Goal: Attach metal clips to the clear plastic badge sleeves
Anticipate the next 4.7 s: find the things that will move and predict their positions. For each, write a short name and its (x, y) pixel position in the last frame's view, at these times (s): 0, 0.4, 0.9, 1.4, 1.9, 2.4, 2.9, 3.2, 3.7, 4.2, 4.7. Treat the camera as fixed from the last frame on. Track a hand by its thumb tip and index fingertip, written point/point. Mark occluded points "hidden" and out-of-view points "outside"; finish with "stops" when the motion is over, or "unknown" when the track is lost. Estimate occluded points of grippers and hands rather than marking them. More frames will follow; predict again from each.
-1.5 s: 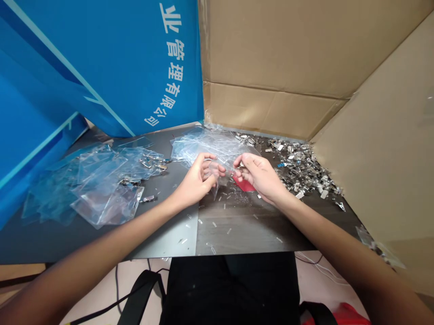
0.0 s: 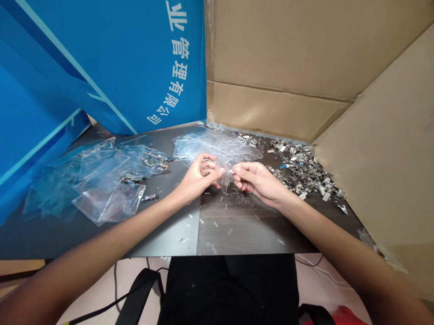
clear plastic badge sleeve: (220, 176) (219, 177) (218, 176) (217, 172) (215, 170) (219, 169) (164, 131) (106, 137) (109, 146) (111, 154) (111, 154)
metal badge clip: (233, 172) (232, 174) (230, 173) (233, 174) (232, 172) (233, 173) (182, 143) (132, 145) (135, 147) stops
metal badge clip: hidden hidden hidden hidden hidden hidden hidden hidden (272, 142) (272, 144) (264, 147)
left hand: (228, 170)/(215, 161) (229, 172)/(214, 160) (231, 175)/(217, 167) (229, 174)/(216, 165) (228, 174)/(212, 162) (229, 177)/(214, 161) (175, 137)/(165, 102) (133, 139)/(111, 116) (149, 141)/(145, 125) (190, 157)/(199, 159) (191, 141)/(189, 143)
right hand: (230, 169)/(236, 180) (224, 174)/(232, 181) (225, 177)/(226, 176) (228, 179)/(226, 170) (225, 179)/(228, 172) (230, 177)/(232, 175) (262, 153)/(255, 150) (272, 155)/(264, 152) (277, 149)/(269, 141) (271, 146)/(265, 146) (265, 147)/(256, 146)

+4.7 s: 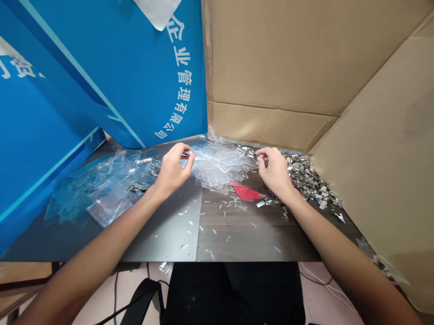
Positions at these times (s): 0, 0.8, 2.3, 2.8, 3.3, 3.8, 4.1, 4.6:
clear plastic badge sleeve: (201, 162) (225, 174) (215, 185) (216, 186) (218, 186) (220, 187) (217, 185) (214, 182)
metal badge clip: (260, 158) (241, 187) (231, 181) (230, 182) (238, 183) (237, 183) (233, 185) (232, 182)
left hand: (193, 154)/(192, 156) (220, 187)/(222, 187) (220, 185)/(211, 167) (221, 184)/(211, 169) (224, 185)/(213, 168) (226, 188)/(215, 172) (223, 185)/(211, 172) (224, 183)/(206, 162)
right hand: (261, 158)/(253, 157) (231, 176)/(229, 188) (223, 187)/(223, 183) (226, 181)/(226, 181) (222, 182)/(229, 189) (221, 185)/(228, 189) (221, 189)/(225, 189) (223, 188)/(226, 183)

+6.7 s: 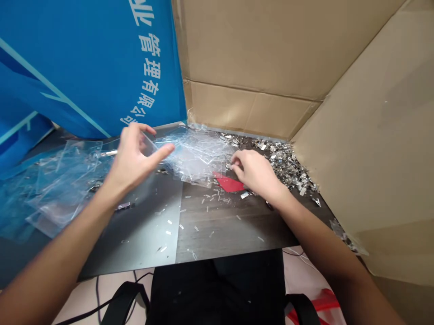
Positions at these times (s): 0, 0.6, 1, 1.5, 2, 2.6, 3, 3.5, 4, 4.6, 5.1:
clear plastic badge sleeve: (153, 149) (86, 164) (89, 175) stops
metal badge clip: (170, 147) (150, 158) (136, 165) (119, 175) stops
clear plastic badge sleeve: hidden hidden hidden (196, 167) (202, 171) (194, 169) (197, 175) (195, 179) (197, 180) (197, 182) (195, 183)
metal badge clip: hidden hidden hidden hidden (237, 153) (228, 160) (215, 179) (211, 185) stops
left hand: (169, 147)/(156, 136) (111, 146)/(94, 148) (158, 153)/(167, 147) (189, 177)/(195, 173) (197, 178)/(203, 178) (195, 168)/(187, 170) (204, 178)/(200, 173) (204, 182)/(202, 177) (202, 185)/(201, 161) (195, 184)/(203, 165) (197, 178)/(201, 162)
right hand: (235, 167)/(232, 166) (258, 165)/(254, 161) (255, 155)/(258, 153) (252, 155)/(251, 152) (233, 153)/(229, 157) (230, 164)/(223, 159) (202, 182)/(201, 185) (202, 187)/(218, 197) (205, 188)/(208, 197) (208, 193)/(201, 188) (200, 184)/(205, 188)

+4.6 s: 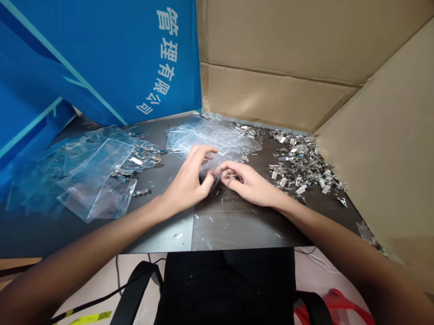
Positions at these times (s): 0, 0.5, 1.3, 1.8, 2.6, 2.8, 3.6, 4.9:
clear plastic badge sleeve: (212, 172) (211, 172) (213, 173) (213, 173) (211, 177) (211, 175) (212, 169) (118, 120)
metal badge clip: (227, 174) (226, 173) (225, 171) (226, 173) (232, 177) (233, 176) (233, 173) (137, 122)
left hand: (210, 173)/(220, 154) (213, 167)/(217, 151) (215, 168)/(216, 152) (218, 168)/(215, 152) (223, 177)/(223, 155) (224, 175)/(218, 155) (219, 175)/(215, 156) (149, 123)/(132, 125)
right hand: (224, 183)/(217, 178) (218, 174)/(222, 178) (216, 175)/(224, 179) (217, 180)/(220, 179) (222, 182)/(215, 166) (224, 183)/(215, 165) (226, 176)/(214, 165) (273, 117)/(282, 139)

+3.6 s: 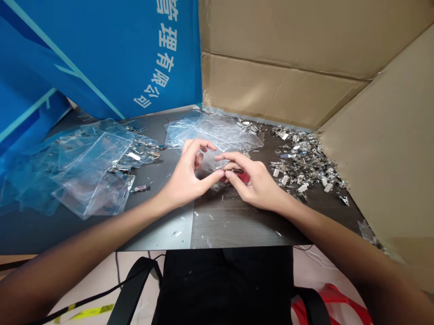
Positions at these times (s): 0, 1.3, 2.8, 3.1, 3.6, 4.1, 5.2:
clear plastic badge sleeve: (212, 166) (112, 113) (100, 152) stops
metal badge clip: (233, 170) (133, 115) (130, 157) stops
clear plastic badge sleeve: hidden hidden (220, 154) (219, 154) (219, 152) (217, 151) (212, 146)
metal badge clip: hidden hidden (279, 135) (279, 134) (279, 135) (278, 126) (253, 138)
left hand: (219, 172)/(215, 152) (146, 116)/(127, 118) (211, 162)/(220, 163) (204, 153)/(212, 157) (209, 153)/(210, 159) (211, 154)/(209, 147) (206, 145)/(204, 149)
right hand: (226, 173)/(214, 162) (276, 112)/(284, 135) (278, 139)/(281, 133) (279, 140)/(279, 138) (278, 139)/(277, 140) (278, 127)/(276, 133) (246, 145)/(245, 144)

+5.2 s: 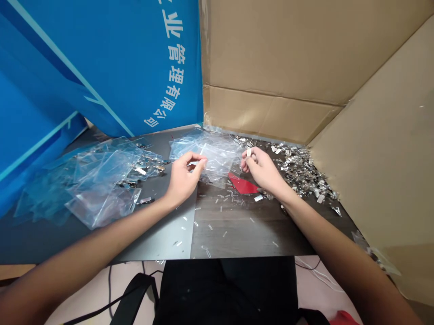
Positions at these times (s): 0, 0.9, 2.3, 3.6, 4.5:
clear plastic badge sleeve: (213, 161) (214, 174) (215, 177) (215, 178) (213, 171)
metal badge clip: (249, 153) (227, 179) (226, 174) stops
left hand: (207, 160)/(206, 163) (215, 180)/(218, 175) (219, 174)/(208, 166) (221, 176)/(207, 168) (222, 176)/(206, 168)
right hand: (243, 159)/(243, 159) (219, 182)/(220, 188) (220, 182)/(221, 175) (217, 182)/(224, 180) (219, 180)/(223, 176)

